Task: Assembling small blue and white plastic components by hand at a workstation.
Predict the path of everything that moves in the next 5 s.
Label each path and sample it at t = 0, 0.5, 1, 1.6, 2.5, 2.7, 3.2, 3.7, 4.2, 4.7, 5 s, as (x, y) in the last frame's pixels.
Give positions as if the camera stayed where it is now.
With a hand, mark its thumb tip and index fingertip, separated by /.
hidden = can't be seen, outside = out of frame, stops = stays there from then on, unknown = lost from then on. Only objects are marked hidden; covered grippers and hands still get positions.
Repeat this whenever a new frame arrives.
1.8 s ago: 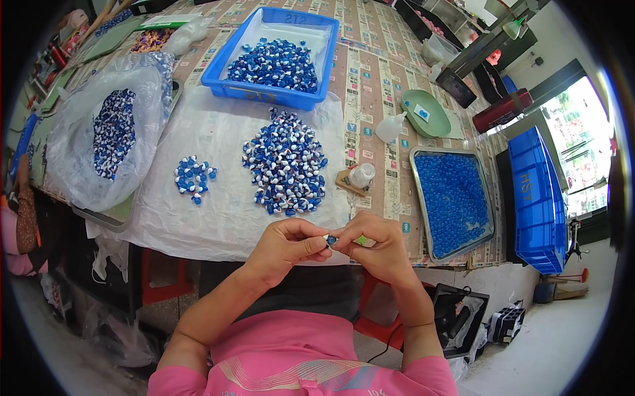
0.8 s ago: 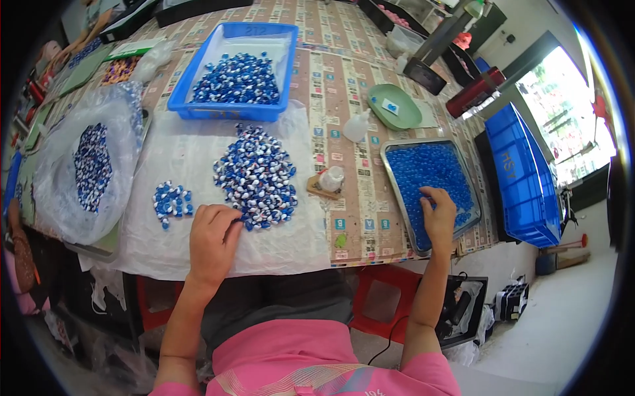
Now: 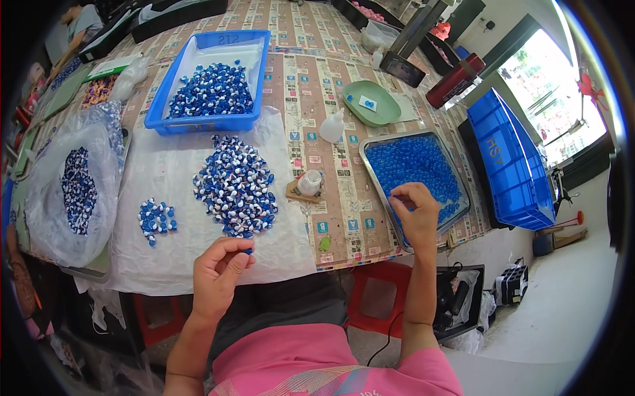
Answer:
blue and white plastic piece: (248, 251) (277, 245) (280, 245) (284, 245) (280, 248) (280, 246) (284, 242) (289, 247) (290, 251) (214, 234) (177, 222)
translucent blue plastic cap: (390, 196) (326, 220) (312, 223) (319, 216) (310, 174) (309, 175) (290, 238) (291, 247) (293, 251) (216, 235) (179, 222)
left hand: (244, 254)/(248, 244) (264, 251)/(271, 241) unknown
right hand: (394, 201)/(395, 189) (327, 228)/(323, 214) (311, 230)/(304, 216) (316, 224)/(311, 213) (306, 179)/(301, 169) (306, 178)/(301, 170) (287, 245)/(281, 235) (289, 256)/(284, 247) (292, 260)/(286, 256) (369, 205)/(366, 195) (402, 189)/(400, 179)

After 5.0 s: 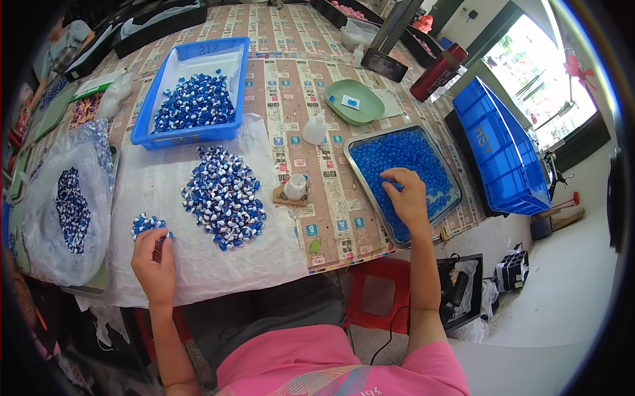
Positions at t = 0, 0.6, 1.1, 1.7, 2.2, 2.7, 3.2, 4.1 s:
blue and white plastic piece: hidden hidden hidden (201, 248) (232, 263) (260, 263) (257, 254) (268, 265)
translucent blue plastic cap: hidden (357, 197) (303, 226) (289, 225) (293, 186) (281, 182) (261, 254) (271, 265)
left hand: (167, 241)/(165, 232) (220, 250)/(217, 235) (209, 254)/(208, 240) (198, 253)/(196, 241) (230, 270)/(229, 261) (257, 269)/(259, 255) (253, 260)/(257, 246) (258, 267)/(264, 260)
right hand: (388, 185)/(386, 175) (362, 204)/(359, 191) (306, 234)/(300, 221) (296, 232)/(289, 222) (301, 190)/(298, 180) (290, 183)/(285, 175) (273, 257)/(265, 250) (281, 267)/(277, 266)

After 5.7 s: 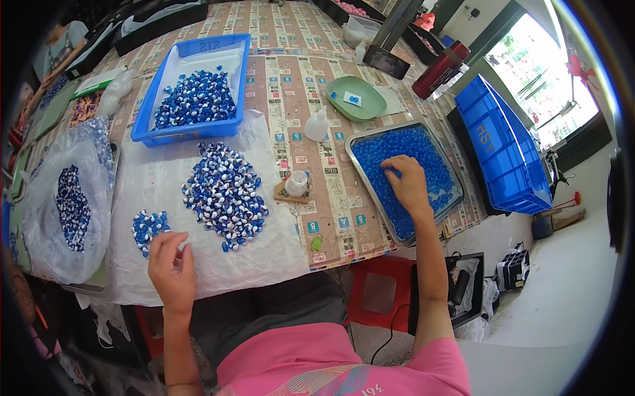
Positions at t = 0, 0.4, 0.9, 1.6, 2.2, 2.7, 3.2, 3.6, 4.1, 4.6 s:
blue and white plastic piece: hidden (227, 245) (251, 258) (262, 253) (262, 250) (256, 251) (255, 249) (257, 250) (263, 254) (264, 259)
translucent blue plastic cap: hidden (362, 186) (306, 218) (294, 226) (300, 207) (286, 176) (279, 184) (262, 248) (266, 254) (267, 259)
left hand: (185, 249)/(184, 238) (222, 254)/(222, 242) (244, 264)/(245, 252) (259, 259)/(261, 247) (256, 256)/(260, 242) (250, 257)/(256, 242) (248, 255)/(254, 242) (251, 254)/(257, 241) (256, 259)/(261, 247) (257, 261)/(264, 252)
right hand: (392, 173)/(386, 162) (369, 192)/(364, 182) (310, 225)/(305, 207) (300, 233)/(293, 220) (306, 215)/(302, 205) (293, 180)/(287, 170) (288, 190)/(281, 179) (272, 253)/(263, 242) (277, 257)/(268, 248) (277, 261)/(271, 258)

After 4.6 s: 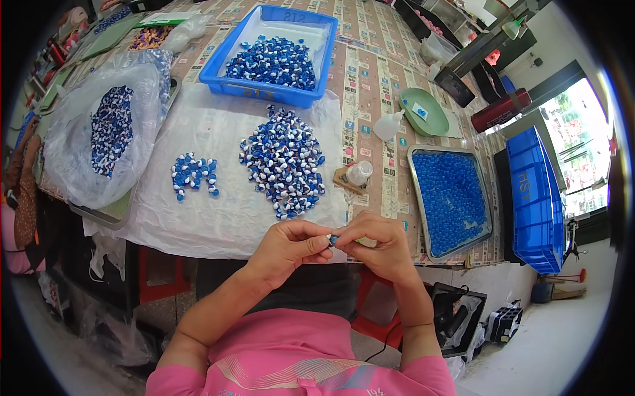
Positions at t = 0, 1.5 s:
left hand: (323, 239)/(331, 233) (266, 221)/(270, 207)
right hand: (344, 245)/(341, 240) (438, 210)/(437, 203)

